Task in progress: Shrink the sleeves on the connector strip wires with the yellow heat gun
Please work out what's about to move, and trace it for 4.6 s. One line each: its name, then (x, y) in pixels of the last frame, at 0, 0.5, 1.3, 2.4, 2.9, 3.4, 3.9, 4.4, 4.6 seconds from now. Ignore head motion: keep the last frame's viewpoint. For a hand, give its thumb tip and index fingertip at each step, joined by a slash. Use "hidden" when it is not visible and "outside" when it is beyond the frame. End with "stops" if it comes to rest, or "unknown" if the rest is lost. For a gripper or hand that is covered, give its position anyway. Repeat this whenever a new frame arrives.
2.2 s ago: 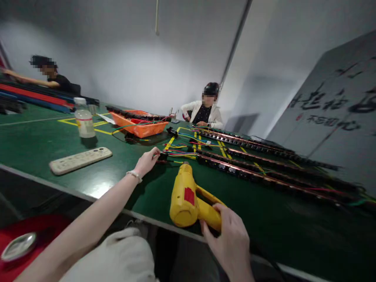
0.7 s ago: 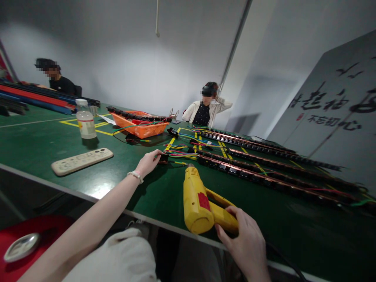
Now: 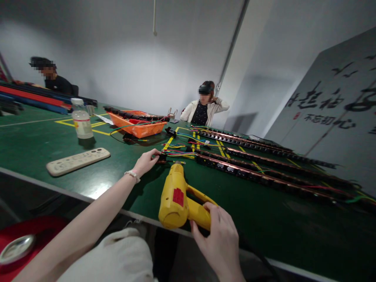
yellow heat gun: (179, 201) (173, 200) (203, 204) (173, 205) (177, 206) (201, 207) (200, 205) (175, 198) (174, 198)
left hand: (159, 157)/(161, 155) (160, 157)/(161, 155) (157, 158)/(161, 159) (166, 162)/(170, 158) (159, 160)/(164, 157) (164, 164)/(168, 158) (163, 162)/(167, 157) stops
right hand: (195, 219)/(204, 208) (191, 216)/(198, 204) (220, 223)/(229, 212) (191, 224)/(200, 210) (194, 223)/(202, 209) (217, 222)/(222, 209) (201, 225)/(208, 199) (163, 225)/(183, 191) (165, 223)/(180, 192)

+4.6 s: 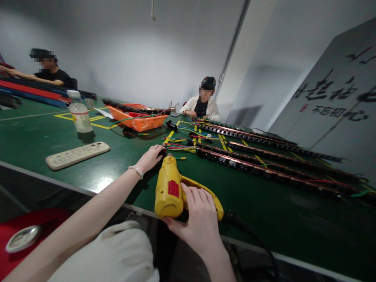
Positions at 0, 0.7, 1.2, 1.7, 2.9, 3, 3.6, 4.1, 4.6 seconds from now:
yellow heat gun: (174, 191) (185, 191) (203, 193) (200, 192) (183, 188) (187, 187) (204, 187) (191, 187) (174, 189)
left hand: (162, 156)/(167, 149) (161, 156)/(166, 150) (161, 156)/(166, 150) (161, 156)/(166, 150) (161, 155)/(162, 146) (161, 155)/(163, 146) (161, 155)/(163, 147) (160, 155)/(161, 142) (160, 155)/(162, 144)
right hand: (165, 216)/(181, 185) (180, 218)/(191, 187) (197, 218)/(208, 188) (190, 216)/(207, 190) (176, 213)/(197, 175) (179, 212)/(205, 173) (213, 202)/(223, 182) (204, 207)/(214, 195) (189, 207)/(198, 192)

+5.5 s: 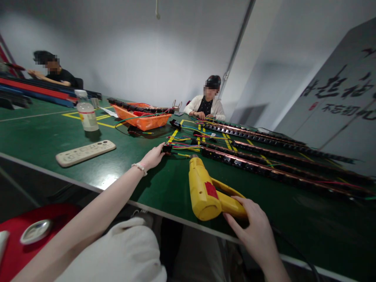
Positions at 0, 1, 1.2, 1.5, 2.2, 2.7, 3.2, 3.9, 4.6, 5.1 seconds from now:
yellow heat gun: (210, 193) (181, 189) (179, 190) (177, 190) (176, 190) (195, 190) (211, 190) (180, 188) (203, 191) (214, 192)
left hand: (163, 153)/(165, 143) (164, 154)/(167, 146) (164, 153)/(167, 146) (166, 154)/(167, 145) (169, 153)/(173, 145) (169, 153)/(172, 147) (170, 152)/(174, 145) (169, 153)/(173, 145) (169, 154)/(173, 146) (169, 153)/(171, 142)
right hand: (226, 212)/(231, 199) (199, 207)/(207, 195) (201, 215)/(204, 196) unknown

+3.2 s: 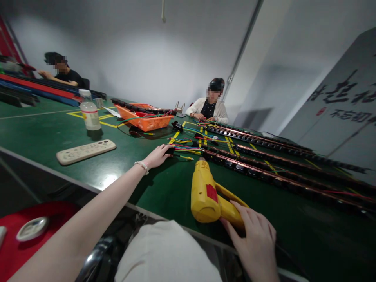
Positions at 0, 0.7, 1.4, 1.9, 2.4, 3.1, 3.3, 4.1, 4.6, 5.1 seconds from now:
yellow heat gun: (210, 195) (178, 191) (202, 195) (214, 196) (195, 193) (178, 191) (183, 192) (211, 197) (193, 193) (175, 191)
right hand: (223, 219)/(233, 203) (193, 210)/(202, 195) (216, 216)/(225, 200) (229, 219)/(238, 206) (209, 215)/(218, 201) (192, 211)/(202, 196) (197, 213)/(206, 198) (225, 221)/(234, 207) (208, 217)/(217, 203) (186, 213)/(198, 197)

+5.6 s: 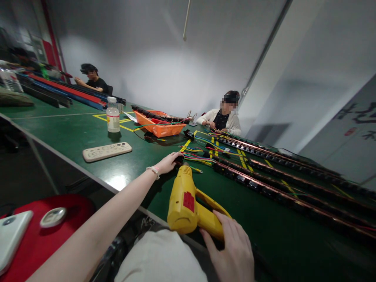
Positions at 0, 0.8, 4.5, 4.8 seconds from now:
yellow heat gun: (189, 204) (218, 215) hidden (227, 214)
black connector with green wire: (150, 137) (150, 137) (154, 138) (162, 138)
left hand: (175, 163)/(184, 156) (181, 164)/(185, 156) (156, 143)/(151, 136) (162, 145)/(158, 136)
right hand: (203, 230)/(216, 215) (233, 242)/(244, 228) unknown

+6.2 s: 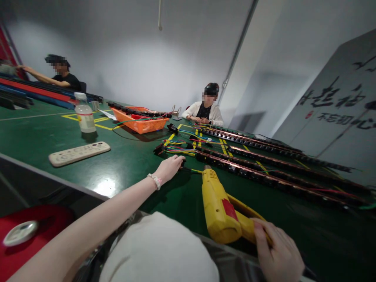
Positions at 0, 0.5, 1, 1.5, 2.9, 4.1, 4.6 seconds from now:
yellow heat gun: (226, 210) (225, 207) (198, 203) (202, 205) (228, 207) (208, 215) (227, 209)
left hand: (181, 162)/(186, 159) (185, 165)/(188, 159) (179, 164)/(184, 156) (175, 164)/(183, 156) (180, 169)/(184, 160) (177, 168)/(182, 160) (177, 168)/(181, 160)
right hand: (256, 225)/(253, 221) (240, 214)/(238, 216) (213, 207)/(213, 209) (222, 209)/(221, 210) (252, 217)/(249, 216) (241, 220)/(231, 216) (259, 221)/(252, 216)

